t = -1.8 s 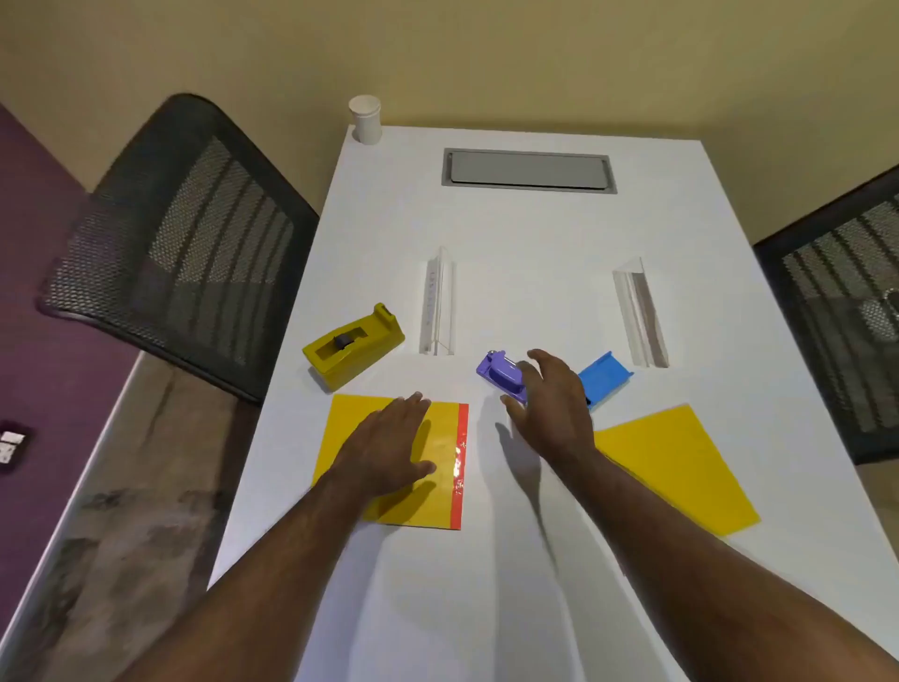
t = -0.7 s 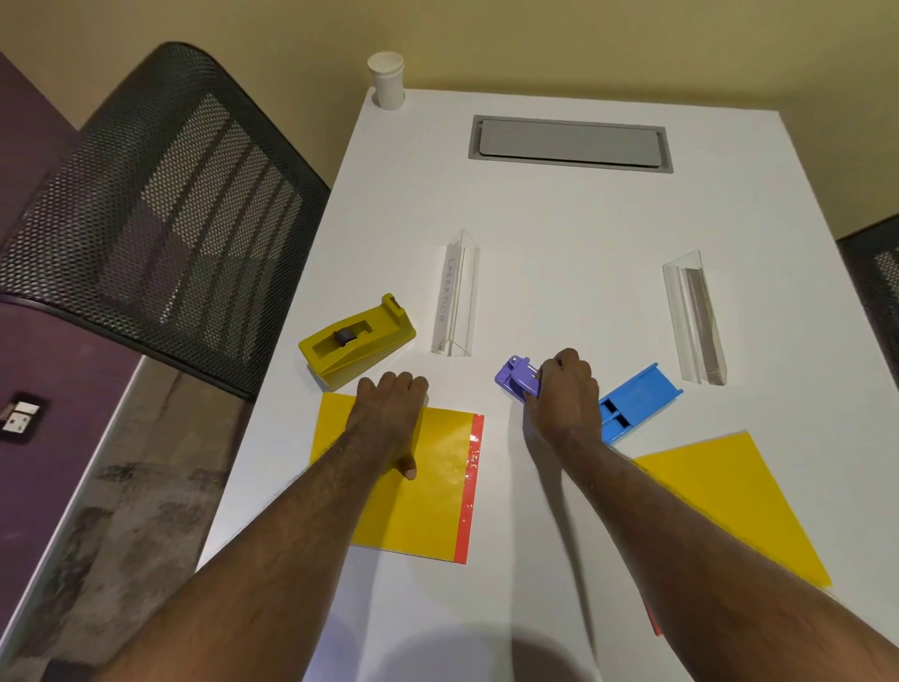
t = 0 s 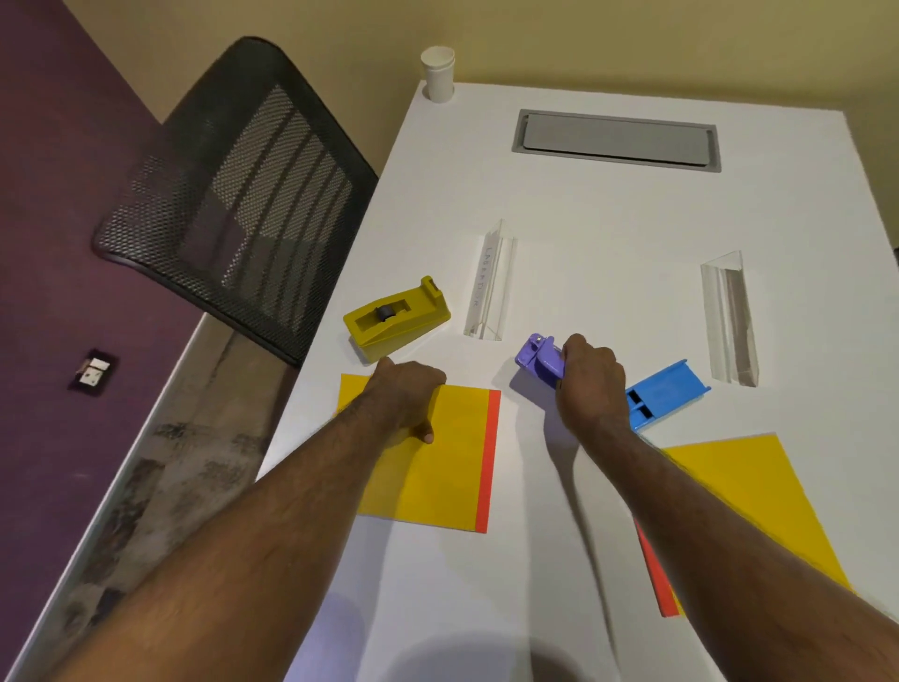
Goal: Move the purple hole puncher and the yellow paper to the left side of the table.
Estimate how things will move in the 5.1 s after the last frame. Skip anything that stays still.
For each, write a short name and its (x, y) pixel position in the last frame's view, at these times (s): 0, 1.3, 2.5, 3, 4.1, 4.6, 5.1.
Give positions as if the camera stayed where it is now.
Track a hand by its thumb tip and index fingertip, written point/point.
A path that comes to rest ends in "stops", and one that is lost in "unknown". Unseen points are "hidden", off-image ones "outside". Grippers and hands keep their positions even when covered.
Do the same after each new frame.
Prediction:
purple hole puncher: (545, 361) outside outside outside outside outside (436, 21)
yellow paper pad with red strip: (419, 453) outside outside outside outside outside outside
left hand: (437, 440)/(436, 389) outside outside outside outside outside outside
right hand: (566, 380)/(569, 362) outside outside outside outside outside (432, 44)/(457, 54)

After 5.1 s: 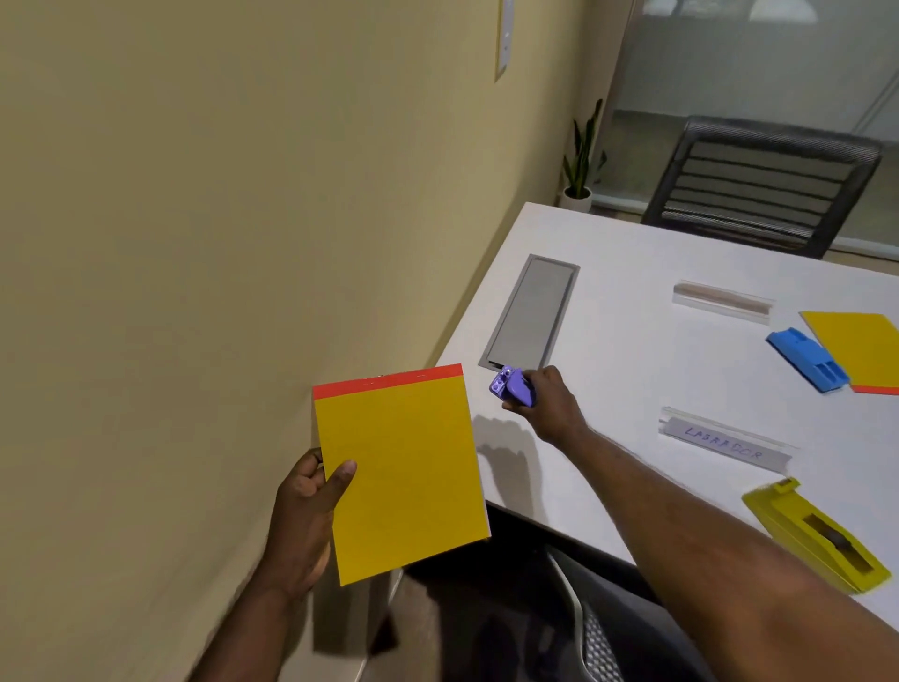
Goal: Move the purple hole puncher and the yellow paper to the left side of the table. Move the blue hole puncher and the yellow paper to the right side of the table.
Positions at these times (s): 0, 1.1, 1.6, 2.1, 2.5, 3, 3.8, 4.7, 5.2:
purple hole puncher: (513, 385) hidden hidden (461, 385) stops
yellow paper pad with red strip: (403, 472) hidden hidden (443, 460) (499, 386) (550, 346) (504, 334) (489, 339) (487, 338)

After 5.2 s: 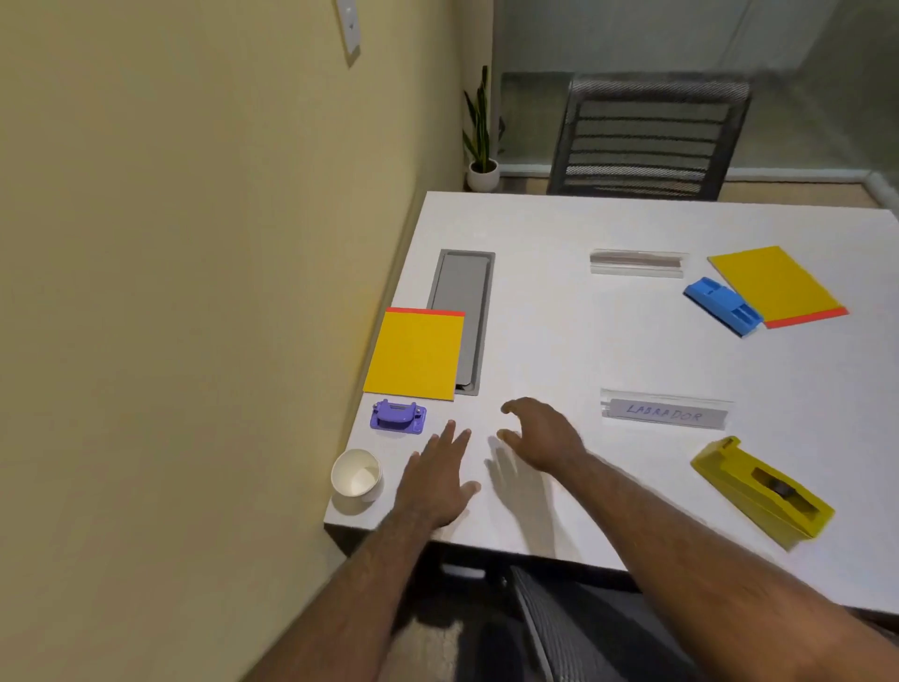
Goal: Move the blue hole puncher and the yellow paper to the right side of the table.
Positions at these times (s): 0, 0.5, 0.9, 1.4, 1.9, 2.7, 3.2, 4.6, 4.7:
left hand: (479, 479)/(465, 423) (601, 485)/(597, 401) outside outside outside outside outside (831, 296)/(781, 318) (828, 296)/(779, 319)
right hand: (502, 433)/(506, 410) (719, 559)/(764, 476) outside outside outside outside outside (761, 280)/(733, 267) (753, 284)/(725, 272)

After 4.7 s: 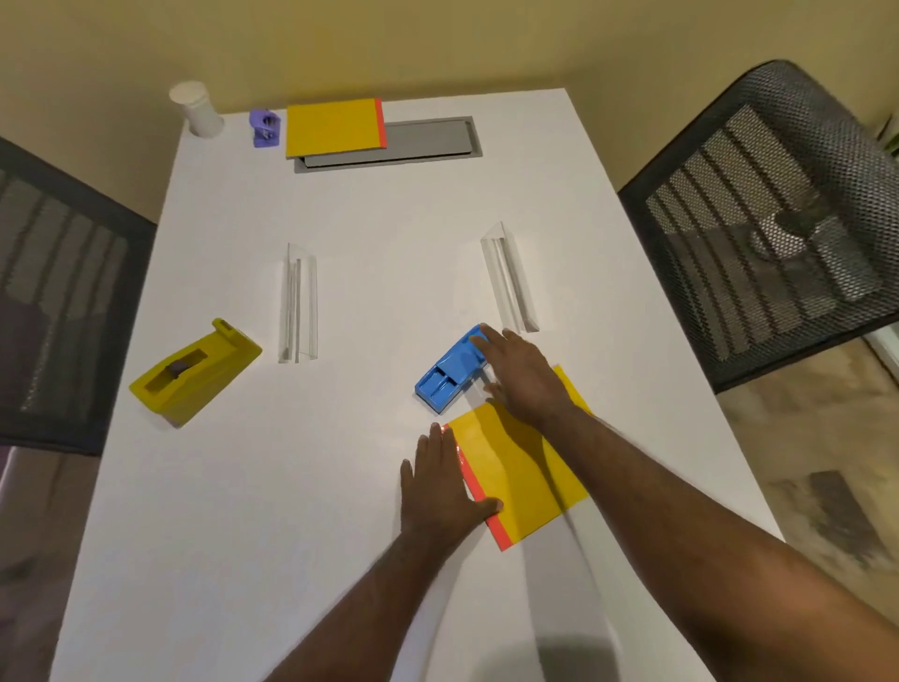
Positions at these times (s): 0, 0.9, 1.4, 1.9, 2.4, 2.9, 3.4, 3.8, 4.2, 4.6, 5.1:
blue hole puncher: (452, 370) (437, 355) (461, 319) (606, 513) outside outside outside outside outside outside outside
yellow paper pad with red strip: (520, 461) (513, 460) (496, 476) (435, 580) (647, 649) outside outside outside outside (873, 43) (700, 54)
left hand: (503, 493)/(443, 423) (504, 494)/(449, 417) (440, 470)/(437, 447) (337, 605)/(340, 564) outside/(518, 641) outside outside outside outside (863, 142)/(875, 124) (717, 119)/(712, 108)
right hand: (489, 385)/(478, 332) (463, 354)/(446, 322) (472, 343)/(485, 288) (606, 562)/(676, 517) outside outside outside outside outside outside outside

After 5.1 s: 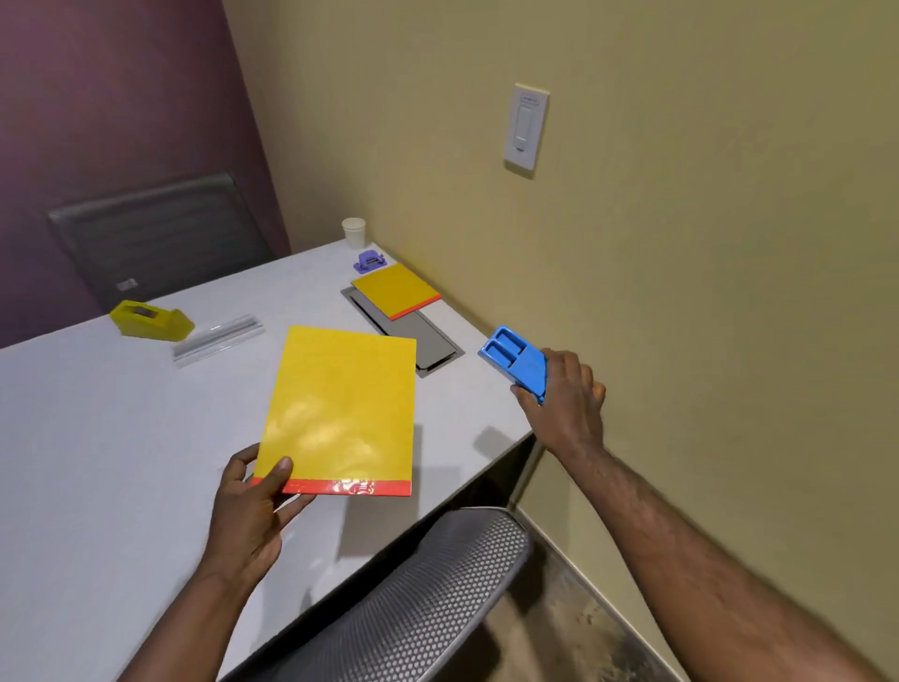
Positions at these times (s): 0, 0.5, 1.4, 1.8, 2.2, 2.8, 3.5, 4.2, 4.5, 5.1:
blue hole puncher: (517, 361) (498, 318) (473, 355) (480, 364) (480, 361) stops
yellow paper pad with red strip: (341, 409) (359, 419) (370, 430) (376, 421) (389, 409) (412, 410) (451, 361) (444, 348) stops
left hand: (291, 461)/(280, 445) (367, 417)/(349, 409) (380, 409)/(363, 405) (390, 393)/(373, 390) (396, 379)/(384, 373) (383, 330)/(373, 328) (407, 366)/(402, 367) (391, 397)/(385, 398) (394, 403)/(379, 395) (384, 368)/(350, 349)
right hand: (518, 384)/(543, 353) (498, 340)/(513, 320) (490, 364)/(473, 350) (495, 368)/(477, 359) (490, 375)/(471, 351) (454, 321)/(439, 331) (463, 338)/(473, 337) (464, 329)/(464, 334) (426, 328)/(435, 326) (343, 320)/(335, 307)

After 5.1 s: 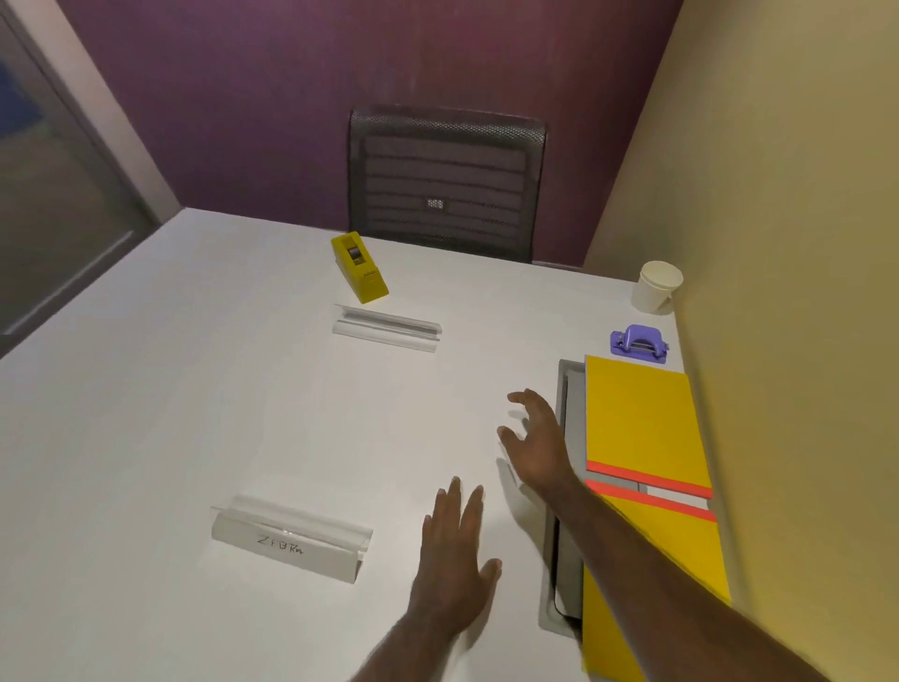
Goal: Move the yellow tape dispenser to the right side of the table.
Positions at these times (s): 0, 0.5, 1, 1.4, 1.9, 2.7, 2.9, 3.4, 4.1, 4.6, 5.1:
yellow tape dispenser: (360, 266) (360, 266) (360, 266) (360, 266) (352, 258) (420, 225) (460, 247) (471, 392) outside outside outside
left hand: (496, 552)/(473, 482) (463, 463)/(428, 434) (454, 430)/(425, 399) (445, 417)/(415, 388) (443, 419)/(414, 391) (444, 412)/(414, 386) (445, 414)/(407, 386) (445, 446)/(410, 329) outside outside outside
right hand: (501, 430)/(507, 401) (461, 345)/(462, 320) (393, 300)/(400, 270) (363, 278)/(382, 248) (357, 281)/(367, 271) (431, 257)/(452, 252) (467, 283)/(490, 282) (485, 450)/(509, 421) outside outside outside

